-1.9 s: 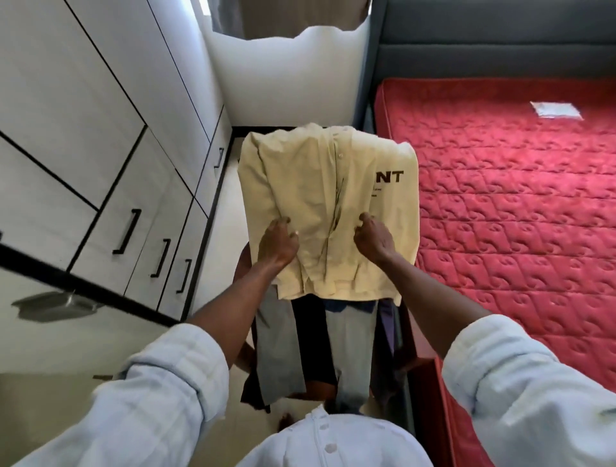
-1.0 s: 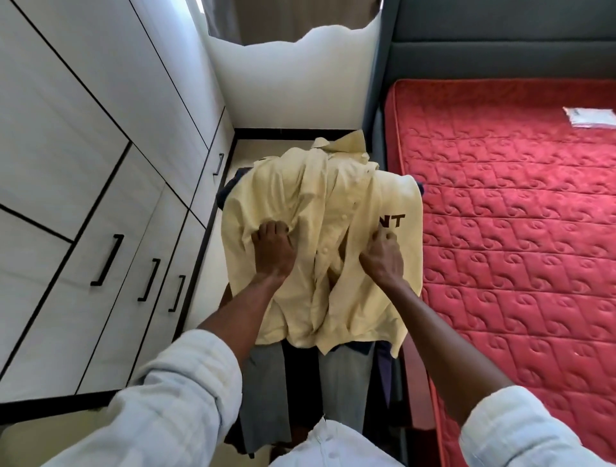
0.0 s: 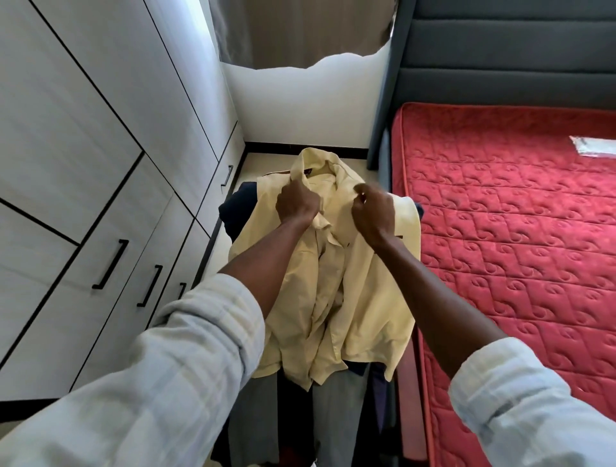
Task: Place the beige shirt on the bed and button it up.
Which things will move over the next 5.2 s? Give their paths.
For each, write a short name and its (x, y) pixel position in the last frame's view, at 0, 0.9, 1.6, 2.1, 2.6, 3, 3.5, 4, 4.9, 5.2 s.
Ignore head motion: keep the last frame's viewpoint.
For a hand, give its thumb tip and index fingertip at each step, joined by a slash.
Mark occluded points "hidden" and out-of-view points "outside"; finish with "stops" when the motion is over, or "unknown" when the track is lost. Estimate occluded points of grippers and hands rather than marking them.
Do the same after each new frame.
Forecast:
beige button-up shirt: (322, 270) (302, 311) outside outside outside outside outside outside outside outside
left hand: (307, 195)/(304, 191) (214, 276)/(217, 265) outside unknown
right hand: (363, 197)/(357, 188) (348, 253)/(351, 243) outside unknown

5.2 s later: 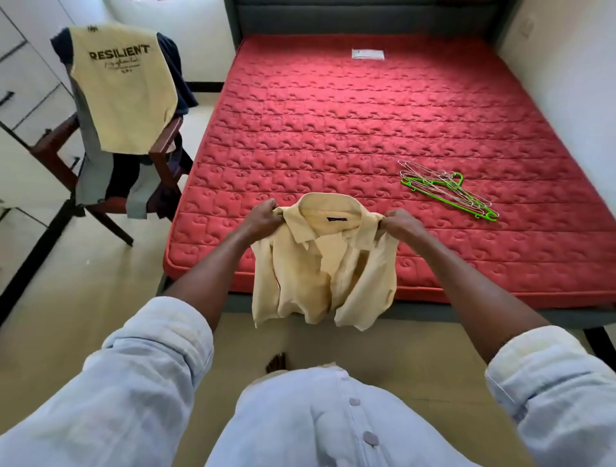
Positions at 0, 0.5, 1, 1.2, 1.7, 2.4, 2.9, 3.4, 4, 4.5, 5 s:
beige button-up shirt: (325, 262) (350, 264) (346, 202) (342, 213) (339, 222) (341, 230) (346, 229) (340, 227) (339, 225) stops
left hand: (283, 217)/(276, 218) (304, 205)/(289, 217) (309, 137)/(299, 131) (312, 177)/(307, 173) (312, 254)/(305, 243) (325, 284)/(322, 275) (330, 279)/(330, 274) (320, 266)/(321, 258) (320, 244)/(322, 237) (367, 218)/(368, 211) (432, 218)/(435, 199)
right hand: (377, 228)/(379, 230) (398, 226)/(400, 231) (379, 140)/(389, 138) (373, 170)/(378, 165) (363, 248)/(360, 243) (392, 285)/(398, 283) (389, 266)/(391, 261) (352, 261)/(348, 253) (352, 251)/(347, 242) (402, 227)/(398, 223) (470, 231)/(480, 225)

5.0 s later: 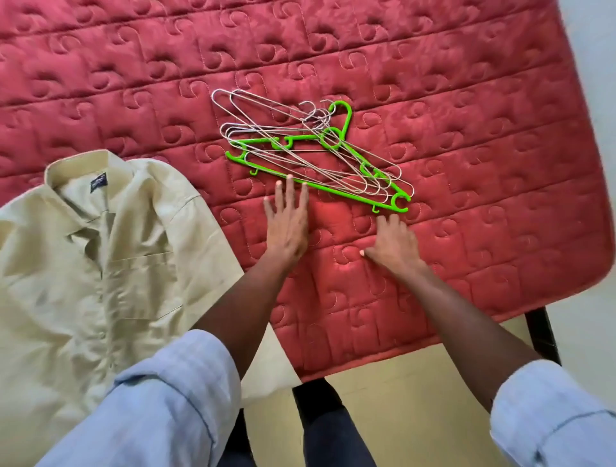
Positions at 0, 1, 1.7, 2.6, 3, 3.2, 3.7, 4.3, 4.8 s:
metal wire hanger: hidden (317, 156) (314, 161) (239, 218) (73, 273) outside outside (25, 240) (90, 192)
left hand: (299, 229)/(300, 186) (301, 223)/(299, 190) (300, 223)/(299, 189) (210, 221)/(197, 193) (57, 247)/(71, 254) outside outside outside/(14, 221) (77, 170)/(84, 181)
right hand: (365, 247)/(383, 225) (352, 166)/(352, 156) (350, 161)/(346, 150) (291, 219)/(279, 221) (134, 255)/(140, 261) (108, 237)/(112, 251) (99, 219)/(117, 210) (140, 183)/(145, 178) (118, 179)/(112, 171)

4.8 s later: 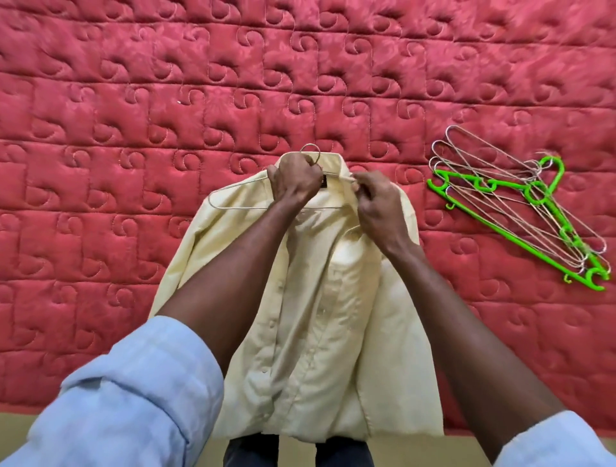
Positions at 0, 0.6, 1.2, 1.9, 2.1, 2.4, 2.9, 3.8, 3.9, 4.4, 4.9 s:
beige button-up shirt: (308, 299) (312, 300) (303, 309) (303, 306) (302, 304) (302, 300) (290, 289) (297, 312) (297, 323) (298, 322) (296, 306)
metal wire hanger: (308, 188) (323, 184) (329, 181) (337, 181) (327, 189) (313, 166) (304, 187) stops
left hand: (311, 166)/(314, 178) (336, 165)/(338, 170) (300, 215)/(277, 210) (230, 174)/(229, 186) (227, 156)/(232, 165) (261, 174)/(264, 171) (257, 276)/(255, 263) (277, 444)/(264, 451) (273, 436)/(260, 450) (260, 399)/(258, 394) (268, 259)/(278, 246)
right hand: (358, 187)/(351, 177) (333, 183)/(341, 164) (326, 159)/(334, 170) (333, 161)/(340, 175) (330, 170)/(335, 173) (315, 143)/(322, 149) (317, 243)/(323, 232) (332, 445)/(334, 421) (331, 462)/(328, 439) (314, 428)/(305, 415) (300, 278)/(297, 280)

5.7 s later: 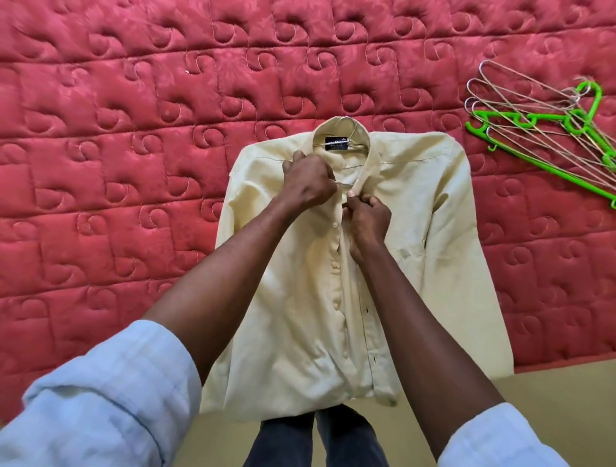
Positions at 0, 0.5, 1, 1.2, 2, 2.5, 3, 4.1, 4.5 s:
beige button-up shirt: (346, 270) (347, 270) (350, 267) (351, 265) (352, 266) (350, 264) (352, 260) stops
left hand: (332, 183)/(331, 181) (333, 187)/(330, 191) (341, 189)/(337, 192) (343, 190)/(340, 191) (344, 194)/(341, 192) (333, 187)/(334, 188) (335, 170)/(338, 169) (335, 214)/(334, 211) (338, 216)/(336, 213)
right hand: (347, 196)/(348, 202) (346, 202)/(346, 200) (347, 201)/(348, 197) (348, 199)/(348, 193) (339, 197)/(344, 195) (347, 196)/(345, 197) (346, 180)/(346, 181) (355, 218)/(349, 212) (353, 216)/(348, 220)

